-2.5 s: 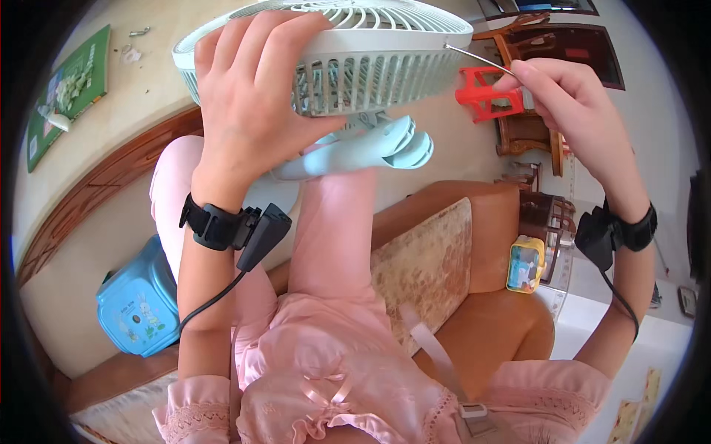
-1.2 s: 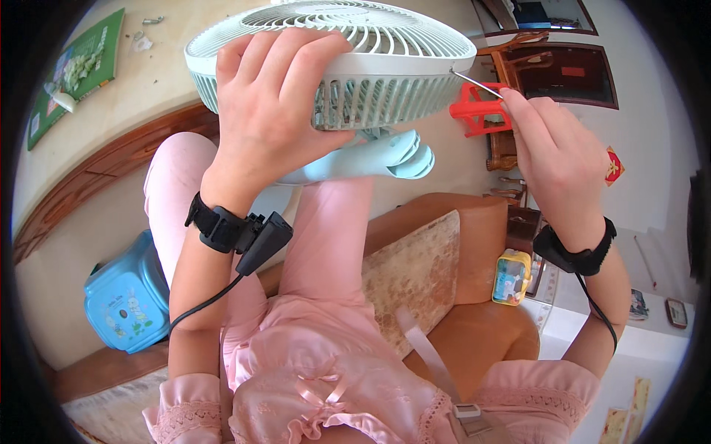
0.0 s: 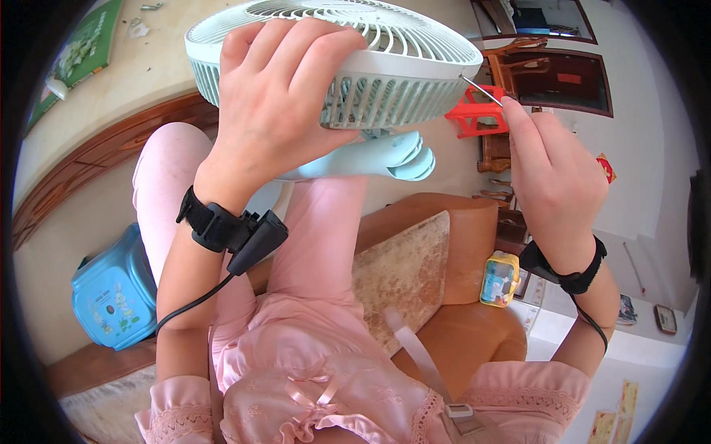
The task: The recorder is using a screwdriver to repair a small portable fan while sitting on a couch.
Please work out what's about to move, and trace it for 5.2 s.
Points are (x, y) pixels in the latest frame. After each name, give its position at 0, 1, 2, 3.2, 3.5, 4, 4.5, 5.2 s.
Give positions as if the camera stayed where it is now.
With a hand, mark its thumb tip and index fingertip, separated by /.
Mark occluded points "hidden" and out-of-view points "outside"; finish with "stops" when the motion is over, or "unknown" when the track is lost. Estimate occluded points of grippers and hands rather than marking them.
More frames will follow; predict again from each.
red-handled screwdriver: (503, 105) (503, 103) (507, 114) (510, 124) (509, 123) (511, 121) (523, 118) (524, 106)
left hand: (331, 111)/(363, 38) (339, 106)/(363, 42) (333, 105)/(367, 27) (318, 107)/(353, 26) (317, 107)/(349, 25) (329, 101)/(369, 26) (331, 102)/(372, 35) (326, 98)/(369, 30)
right hand: (529, 139)/(517, 109) (508, 97)/(499, 118) (506, 122)/(495, 109) (523, 134)/(500, 129) (523, 133)/(499, 127) (528, 126)/(502, 141) (526, 131)/(520, 136) (532, 119)/(530, 97)

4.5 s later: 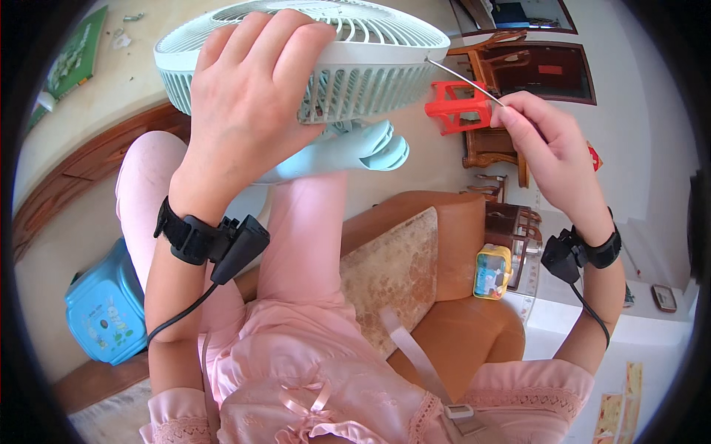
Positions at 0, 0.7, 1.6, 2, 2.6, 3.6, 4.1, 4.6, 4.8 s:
light blue pedestal fan: (317, 67) (316, 64) (311, 69) (304, 63) (349, 70) (350, 70) (315, 73) (312, 80) (311, 81)
red-handled screwdriver: (500, 103) (500, 91) (483, 91) (476, 83) (476, 198) (427, 195) (466, 149) (470, 139) (473, 132)
left hand: (303, 101)/(336, 30) (296, 98)/(333, 25) (295, 106)/(329, 33) (288, 96)/(321, 18) (291, 86)/(312, 16) (297, 108)/(310, 35) (295, 143)/(318, 68) (299, 141)/(324, 70) (297, 134)/(326, 64)
right hand: (504, 116)/(498, 123) (509, 103)/(505, 82) (490, 110)/(484, 89) (486, 102)/(472, 65) (475, 206)/(478, 197) (439, 199)/(424, 193) (472, 163)/(457, 152) (481, 153)/(465, 141) (485, 145)/(463, 144)

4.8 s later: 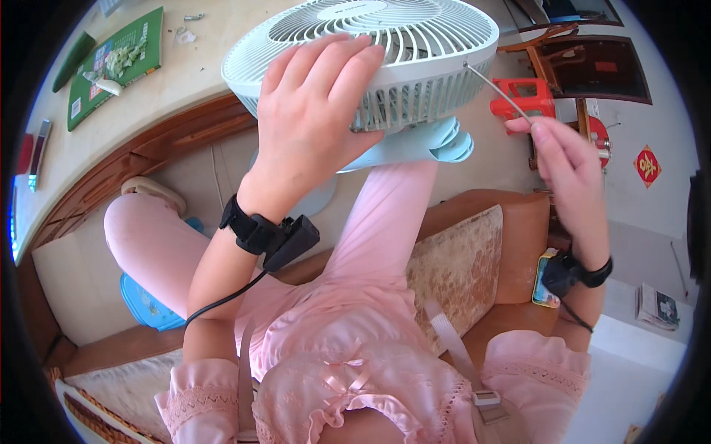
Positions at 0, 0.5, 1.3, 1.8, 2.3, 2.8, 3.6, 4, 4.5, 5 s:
light blue pedestal fan: (369, 69) (359, 70) (364, 62) (337, 65) (345, 68) (347, 71) (344, 71) (343, 69) (359, 71) (363, 68)
red-handled screwdriver: (524, 117) (534, 98) (536, 83) (536, 101) (537, 82) (528, 72) (533, 89) (530, 73) (533, 77) (537, 103)
left hand: (359, 119)/(380, 53) (394, 92)/(387, 39) (387, 83)/(386, 39) (396, 78)/(374, 35) (381, 83)/(372, 38) (395, 80)/(374, 34) (381, 89)/(371, 40) (381, 79)/(370, 29) (364, 76)/(380, 9) (279, 73)/(224, 2)
right hand: (536, 129)/(517, 129) (544, 105)/(533, 123) (544, 97)/(533, 63) (546, 106)/(517, 93) (540, 92)/(520, 76) (557, 95)/(518, 59) (546, 84)/(512, 96) (538, 85)/(520, 63) (536, 86)/(513, 53) (546, 122)/(537, 102)

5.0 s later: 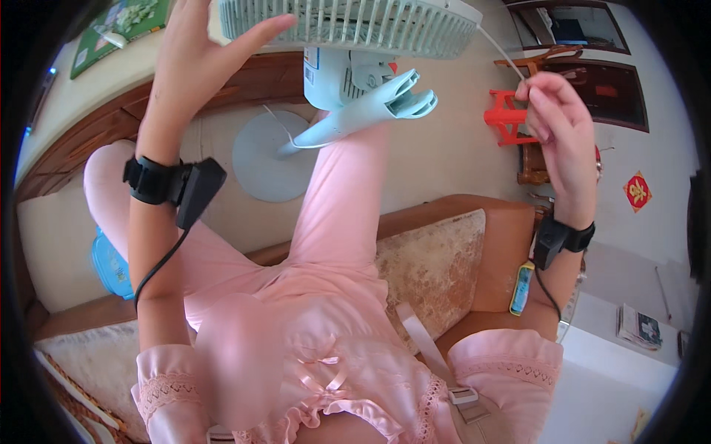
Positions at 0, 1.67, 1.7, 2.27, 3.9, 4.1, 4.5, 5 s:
light blue pedestal fan: (350, 29) (361, 39) stops
red-handled screwdriver: (522, 78) (537, 65) (537, 64) (535, 63) (537, 62) (538, 62) (539, 65) (530, 50)
left hand: (272, 27)/outside (367, 101)/(328, 63) (368, 101)/(328, 61) (368, 101)/(331, 51) (361, 98)/(340, 55) (361, 98)/(342, 55) (366, 102)/(334, 48) (362, 102)/(336, 55)
right hand: (531, 95)/(522, 77) (563, 72)/(542, 59) (562, 71)/(541, 59) (557, 68)/(537, 57) (559, 68)/(538, 57) (560, 69)/(539, 57) (560, 71)/(532, 75) (538, 53)/(528, 80)

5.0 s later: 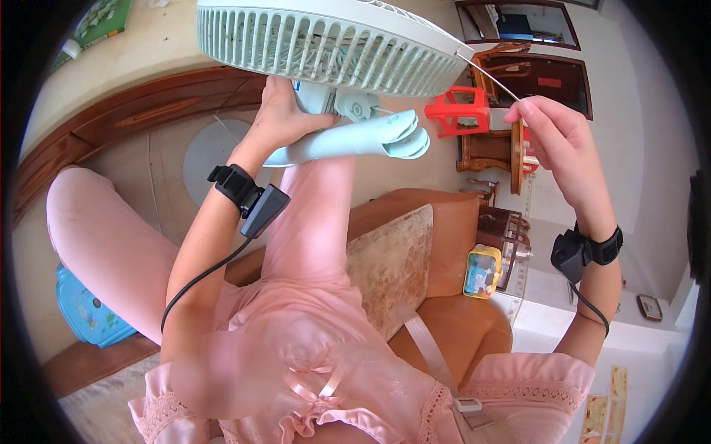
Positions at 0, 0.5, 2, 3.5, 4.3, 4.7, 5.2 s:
light blue pedestal fan: (333, 49) (331, 53) (335, 59) (335, 61) (344, 64) stops
red-handled screwdriver: (515, 99) (515, 103) (508, 93) (504, 103) (502, 89) (505, 96) (499, 90)
left hand: (329, 120)/(301, 68) (337, 121)/(322, 86) (301, 56)/outside (290, 77)/(302, 3) (318, 66)/(331, 5) (320, 65)/(334, 7) (310, 67)/(320, 10)
right hand: (523, 105)/(507, 123) (516, 113)/(513, 102) (519, 100)/(509, 123) (512, 95)/(485, 107) (510, 103)/(502, 84) (519, 94)/(502, 84) (501, 100)/(496, 99)

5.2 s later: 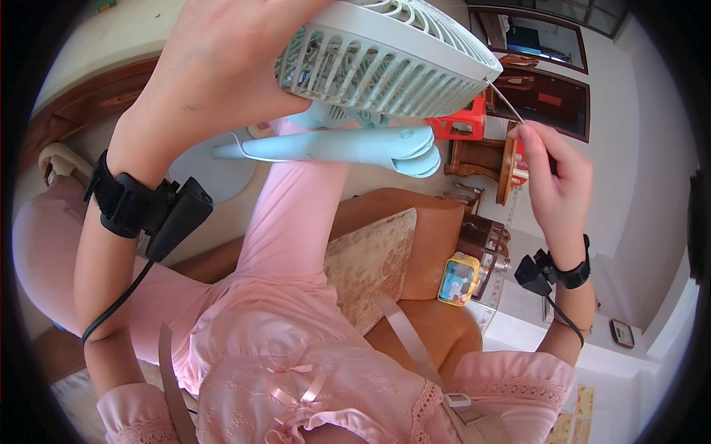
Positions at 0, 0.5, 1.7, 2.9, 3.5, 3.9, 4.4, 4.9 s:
light blue pedestal fan: (353, 60) (350, 60) (350, 59) (345, 62) (340, 19) stops
red-handled screwdriver: (524, 125) (525, 114) (521, 121) (514, 144) (344, 319) (334, 329) stops
left hand: (319, 66)/outside (326, 62)/outside (331, 73)/(354, 1) (298, 81)/(343, 4) (233, 24)/outside outside (96, 36)/(107, 42) (170, 80)/(182, 81)
right hand: (521, 134)/(515, 130) (534, 120)/(531, 105) (519, 132)/(517, 120) (519, 133)/(483, 125) (335, 323)/(338, 319) (352, 359)/(344, 355) (260, 380)/(250, 383) (276, 347)/(269, 351)

